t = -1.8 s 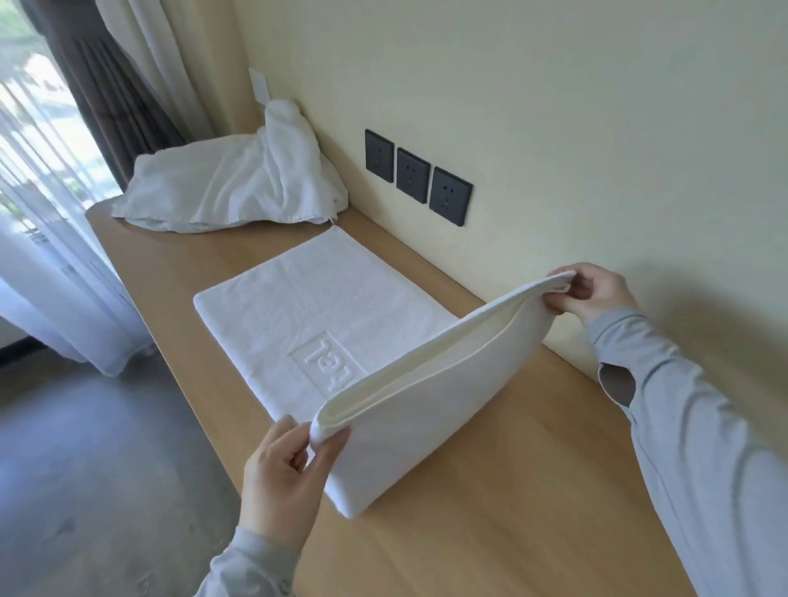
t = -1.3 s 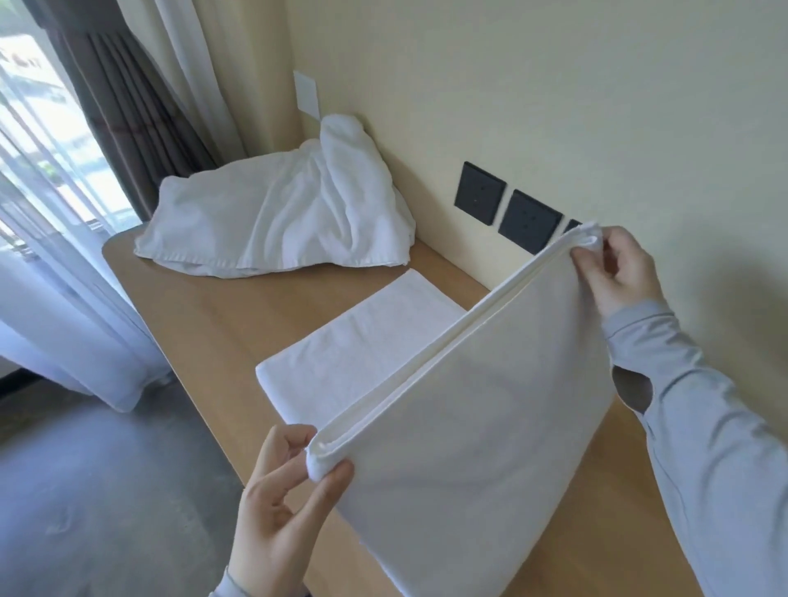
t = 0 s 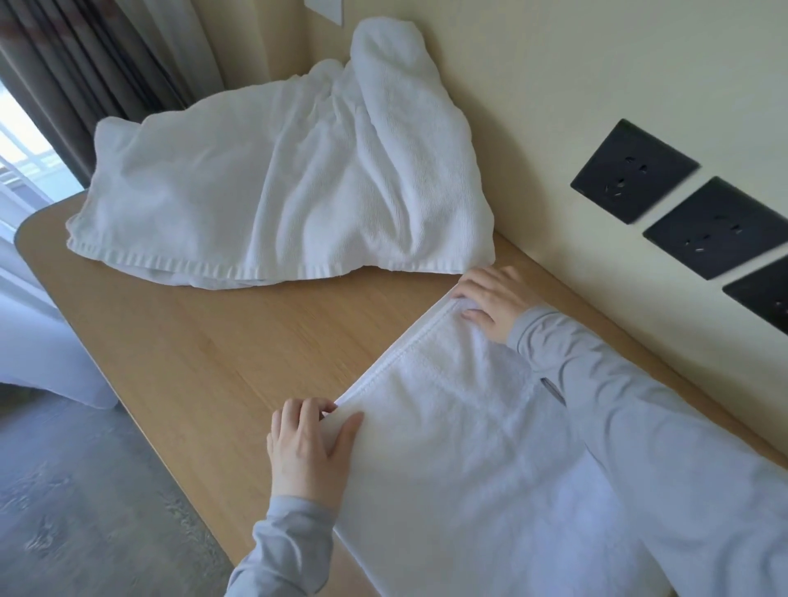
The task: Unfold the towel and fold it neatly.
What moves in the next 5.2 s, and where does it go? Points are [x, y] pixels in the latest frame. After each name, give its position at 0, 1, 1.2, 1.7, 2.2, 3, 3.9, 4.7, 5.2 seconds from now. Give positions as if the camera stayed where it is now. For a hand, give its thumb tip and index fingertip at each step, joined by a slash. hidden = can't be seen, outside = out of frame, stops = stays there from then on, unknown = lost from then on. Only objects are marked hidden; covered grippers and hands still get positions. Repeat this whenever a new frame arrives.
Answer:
white towel with boxed hotel logo: [480, 468] [498, 463] [497, 456] [501, 467] [498, 481] [499, 477] [495, 482] outside outside
left hand: [354, 413]/[334, 416] [400, 434]/[389, 400] [411, 455]/[379, 405] [412, 452]/[377, 401] [412, 454]/[377, 398] outside/[524, 554] [379, 530]/[387, 581] [575, 467]/[560, 477] outside/[613, 552]
right hand: [463, 307]/[454, 292] [418, 344]/[403, 324] [421, 394]/[407, 354] [459, 384]/[463, 336] [580, 405]/[583, 355] [657, 464]/[635, 405] [556, 345]/[587, 332] outside outside

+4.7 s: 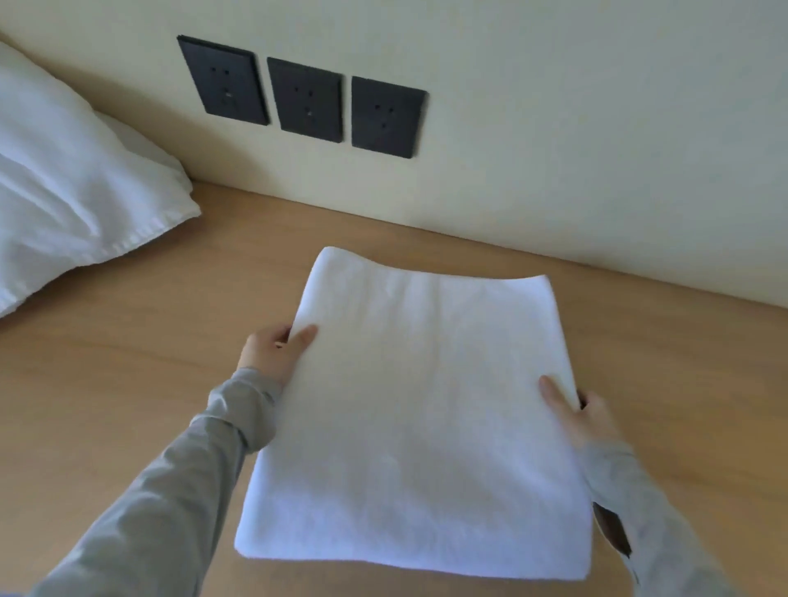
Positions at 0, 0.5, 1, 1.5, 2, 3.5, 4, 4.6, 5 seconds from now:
white towel with boxed hotel logo: [421, 412] [429, 415] [424, 411] [435, 408] [434, 312] [434, 316] stops
left hand: [313, 329]/[309, 343] [376, 433]/[349, 367] [300, 589]/[318, 471] [274, 497]/[302, 431] [336, 208]/[326, 234] [408, 297]/[408, 252] [319, 275]/[295, 274] [297, 308]/[290, 333] [284, 265]/[287, 295]
right hand: [536, 383]/[543, 401] [485, 430]/[498, 383] outside/[517, 486] [577, 549]/[560, 460] [571, 255]/[571, 263] [471, 311]/[484, 281] [559, 338]/[579, 343] [561, 387]/[563, 404] [599, 340]/[603, 349]

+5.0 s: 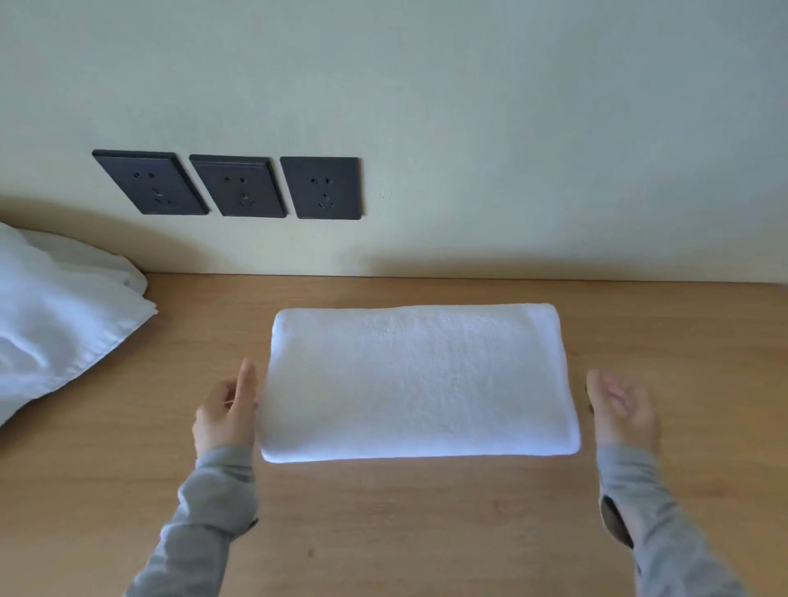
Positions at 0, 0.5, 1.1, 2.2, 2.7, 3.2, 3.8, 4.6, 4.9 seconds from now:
white towel with boxed hotel logo: [419, 382] [419, 380] [421, 380] [415, 371] [435, 388] [648, 369] [710, 323] [683, 321] [688, 321]
left hand: [249, 363]/[261, 389] [283, 301]/[277, 321] [348, 343]/[314, 317] [341, 383]/[359, 403] [361, 403]/[363, 404] [626, 386]/[594, 354] [744, 326]/[709, 318] [742, 318]/[684, 349] [731, 339]/[696, 364]
right hand: [591, 373]/[597, 381] [531, 296]/[545, 315] [525, 343]/[541, 325] [504, 373]/[478, 399] unknown

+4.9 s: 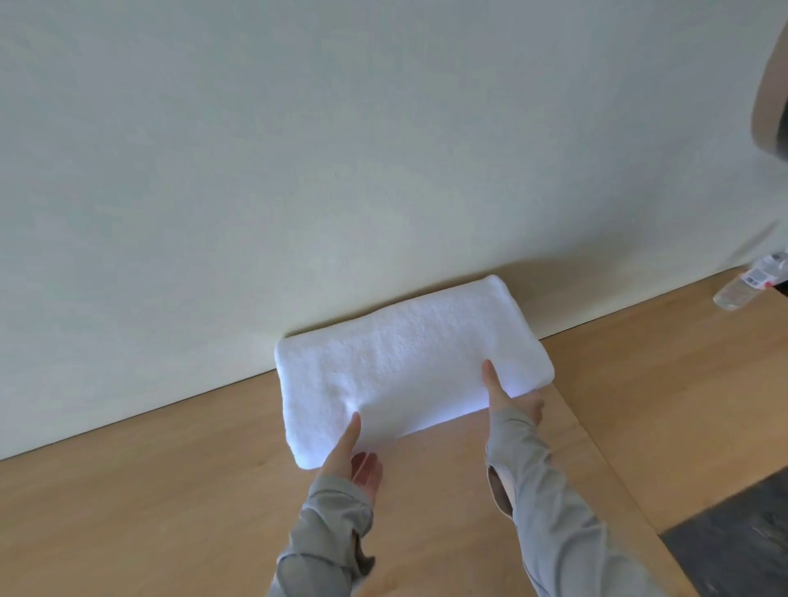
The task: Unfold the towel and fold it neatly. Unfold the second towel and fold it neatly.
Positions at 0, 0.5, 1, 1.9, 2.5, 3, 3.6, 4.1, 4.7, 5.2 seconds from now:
left hand: [363, 412]/[365, 437] [219, 465]/[192, 405] unknown
right hand: [482, 365]/[516, 387] [291, 368]/[321, 303] outside unknown

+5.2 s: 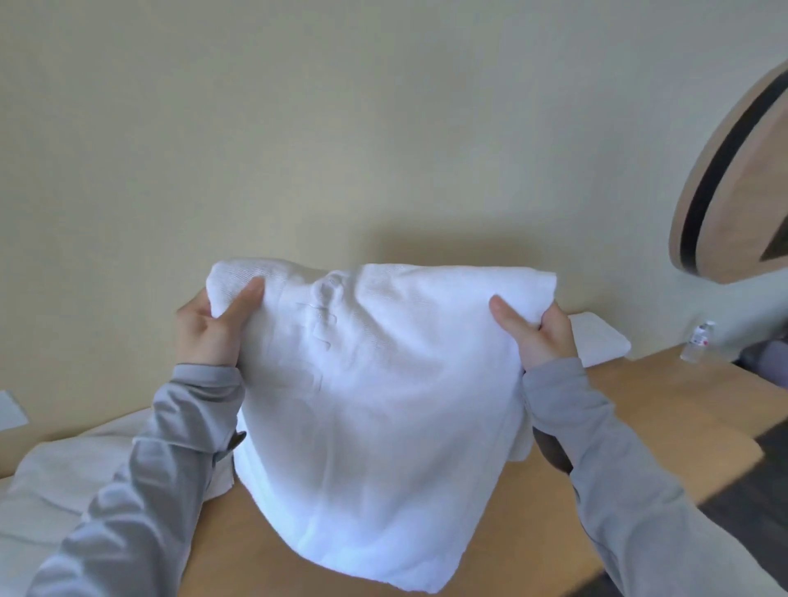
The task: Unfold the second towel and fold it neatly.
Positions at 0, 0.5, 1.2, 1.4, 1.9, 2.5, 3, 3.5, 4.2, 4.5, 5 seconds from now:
white towel with ribbed hem: [382, 406] [441, 454] [443, 486] [443, 486] [448, 477] [453, 483] [452, 493] [457, 489] [473, 475] [449, 471] [416, 498]
left hand: [262, 279]/[250, 305] [414, 335]/[404, 345] [384, 486]/[346, 516] [385, 480]/[358, 521] [389, 455]/[376, 485] [318, 492]/[290, 525] [324, 504]/[302, 533] [322, 510]/[300, 541] [350, 541]/[307, 564] [338, 558]/[322, 564] outside
right hand: [491, 299]/[496, 293] [528, 408]/[540, 406] [569, 443]/[570, 457] [548, 441]/[553, 447] [508, 450]/[515, 451] [536, 445]/[543, 434] [558, 431]/[574, 424] [582, 427]/[589, 425] [375, 477]/[358, 462] [321, 472]/[304, 460] [283, 459]/[275, 456]

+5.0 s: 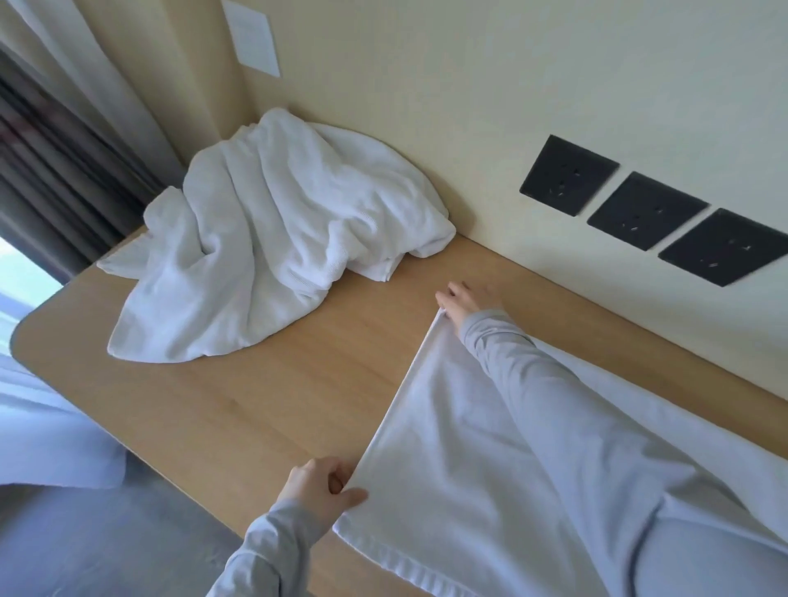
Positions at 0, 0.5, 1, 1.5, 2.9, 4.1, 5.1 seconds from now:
white towel with ribbed hem: [542, 492] [580, 496] [592, 501] [597, 507] [590, 522] [551, 483] [560, 482]
left hand: [361, 495]/[351, 491] [346, 462]/[341, 462] [330, 480]/[336, 481] [349, 492]/[344, 491] [346, 490]/[336, 468] [363, 503]/[352, 507] [343, 472]/[341, 477]
right hand: [445, 302]/[441, 289] [358, 481]/[370, 470] [359, 512]/[358, 517] [387, 479]/[374, 475] [467, 464]/[456, 456] [446, 353]/[412, 324] [489, 295]/[488, 285]

